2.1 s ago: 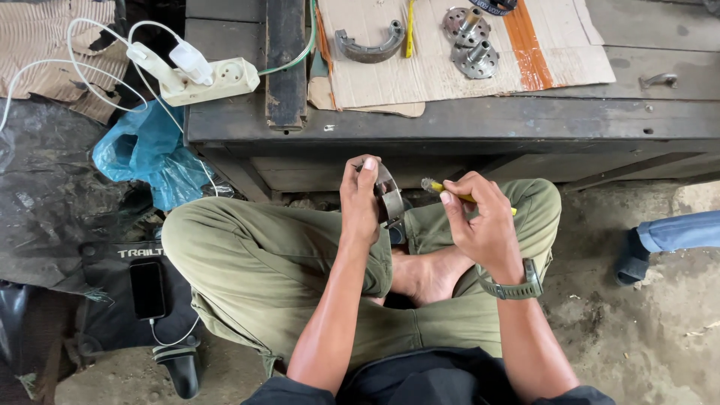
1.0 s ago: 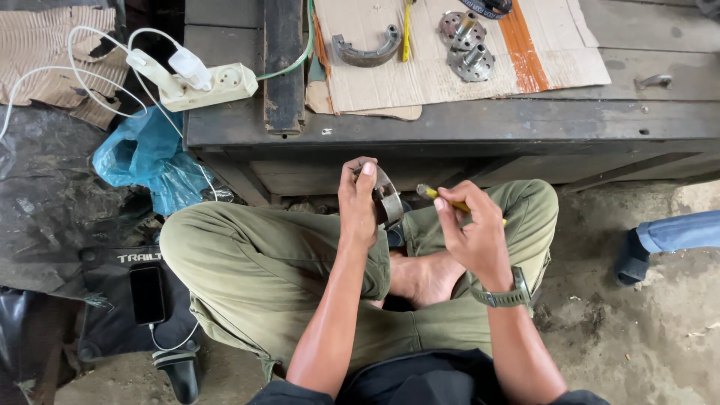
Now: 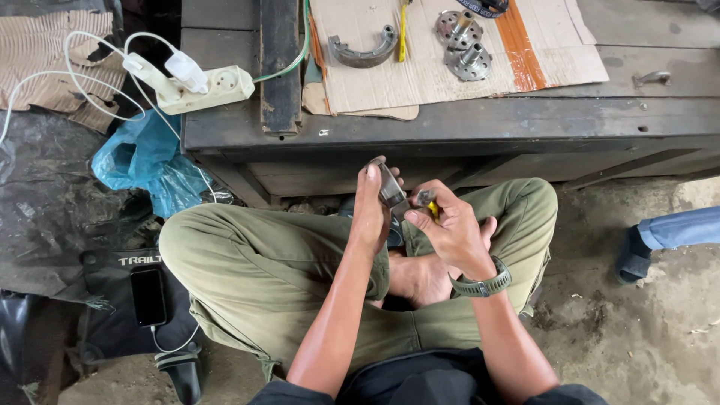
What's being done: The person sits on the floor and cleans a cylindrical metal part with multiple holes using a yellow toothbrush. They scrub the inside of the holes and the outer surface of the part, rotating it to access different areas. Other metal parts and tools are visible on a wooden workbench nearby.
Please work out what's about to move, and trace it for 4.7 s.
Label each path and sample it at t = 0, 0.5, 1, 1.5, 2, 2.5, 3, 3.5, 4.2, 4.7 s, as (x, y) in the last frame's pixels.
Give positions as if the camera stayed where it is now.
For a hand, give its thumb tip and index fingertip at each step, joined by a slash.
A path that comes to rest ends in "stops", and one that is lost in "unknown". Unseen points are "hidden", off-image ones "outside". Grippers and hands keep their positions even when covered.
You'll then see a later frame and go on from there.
yellow toothbrush: (433, 208) (450, 206) (443, 211) (447, 207) (445, 204) (440, 216) (445, 208) (447, 201) (447, 205) (467, 188)
right hand: (407, 212)/(411, 206) (432, 208)/(432, 194) (413, 215)/(414, 213) (419, 210)/(421, 212) (416, 204)/(421, 210) (410, 220)/(409, 225) (418, 211)/(417, 211) (424, 199)/(420, 199) (419, 202)/(420, 210) (441, 180)/(440, 181)

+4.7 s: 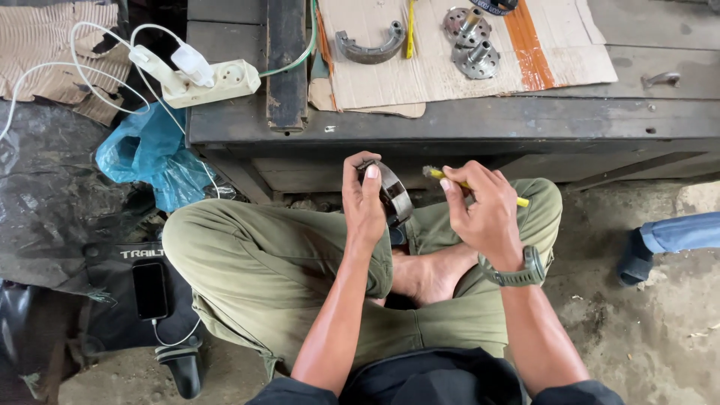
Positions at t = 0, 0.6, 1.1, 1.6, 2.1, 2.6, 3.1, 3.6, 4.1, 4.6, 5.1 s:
yellow toothbrush: (472, 187) (454, 210) (446, 210) (444, 214) (447, 208) (445, 207) (435, 212) (438, 212) (436, 214) (444, 214) (444, 217)
left hand: (371, 168)/(378, 157) (365, 169)/(373, 159) (369, 167)/(380, 158) (376, 165)/(394, 163) (378, 167)/(397, 169) (378, 166)/(399, 169) (382, 173)/(383, 159) (382, 167)/(383, 141) (380, 171)/(391, 156) (372, 165)/(382, 156) (373, 164)/(378, 158)
right hand: (446, 179)/(445, 179) (427, 206)/(428, 208) (418, 212)/(423, 218) (413, 219)/(418, 224) (416, 217)/(424, 223) (415, 213)/(419, 218) (408, 223)/(418, 201) (409, 220)/(420, 201) (408, 227)/(417, 201) (422, 214)/(423, 211) (417, 221)/(418, 222)

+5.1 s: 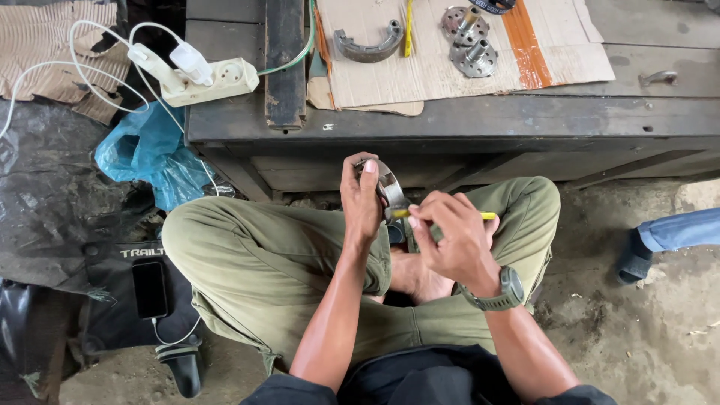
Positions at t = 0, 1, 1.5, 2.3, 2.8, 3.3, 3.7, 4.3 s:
yellow toothbrush: (441, 215) (448, 197) (447, 197) (439, 202) (434, 199) (436, 200) (461, 185) (446, 209)
right hand: (414, 219)/(416, 220) (425, 195)/(427, 200) (424, 197)/(424, 202) (415, 205)/(417, 207) (410, 200)/(410, 203) (413, 201)/(414, 202) (438, 181)/(438, 180) (421, 208)/(421, 208)

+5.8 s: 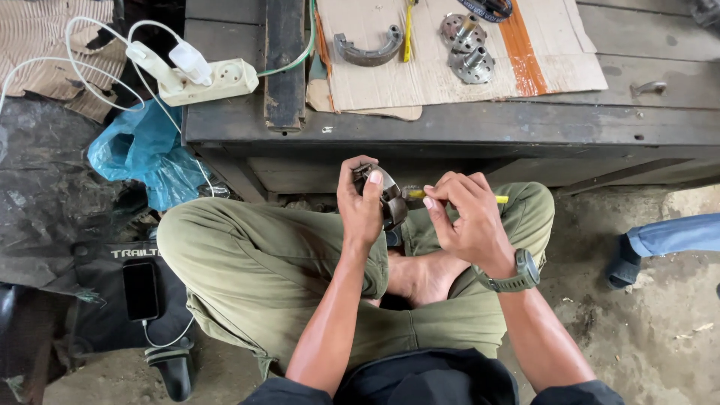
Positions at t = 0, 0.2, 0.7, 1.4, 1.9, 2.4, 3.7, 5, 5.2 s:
cylindrical metal part with holes: (388, 197) (390, 196) (393, 197) (391, 196) (392, 194) (394, 193) (387, 189) (385, 148) (393, 134)
yellow toothbrush: (451, 197) (451, 195) (449, 190) (443, 191) (449, 184) (451, 181) (447, 205) (436, 159) (446, 148)
left hand: (375, 174)/(374, 162) (382, 174)/(377, 162) (385, 175)/(379, 163) (384, 173)/(377, 164) (388, 174)/(380, 162) (389, 171)/(381, 160) (370, 160)/(376, 157) (394, 155)/(369, 145) (407, 142)/(379, 131)
right hand: (428, 198)/(431, 201) (432, 199)/(432, 199) (423, 200)/(426, 204) (415, 204)/(421, 210) (424, 197)/(428, 206) (425, 197)/(429, 203) (423, 206)/(425, 209) (440, 166)/(441, 158) (450, 157)/(451, 150)

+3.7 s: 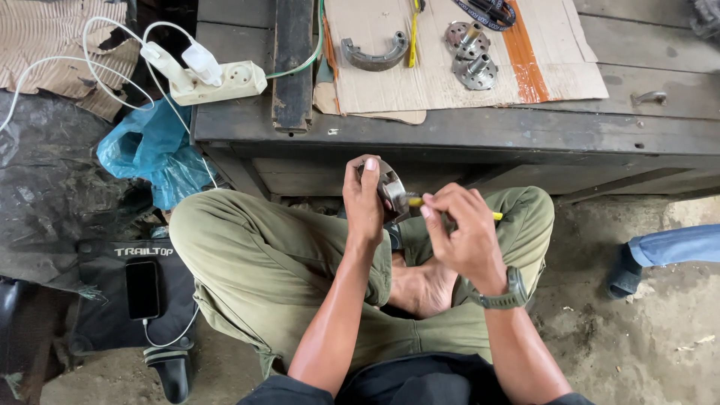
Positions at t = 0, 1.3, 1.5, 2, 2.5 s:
cylindrical metal part with holes: (390, 191) (390, 150) (398, 137) (426, 97) (427, 103)
yellow toothbrush: (449, 208) (439, 163) (449, 152) (463, 153) (452, 136)
left hand: (375, 162)/(380, 159) (398, 157)/(374, 147) (411, 145)/(384, 133) (430, 110)/(411, 97) (409, 106)/(413, 100)
right hand: (426, 208)/(427, 211) (443, 170)/(444, 162) (453, 161)/(454, 154) (460, 149)/(462, 144) (441, 131)/(442, 135)

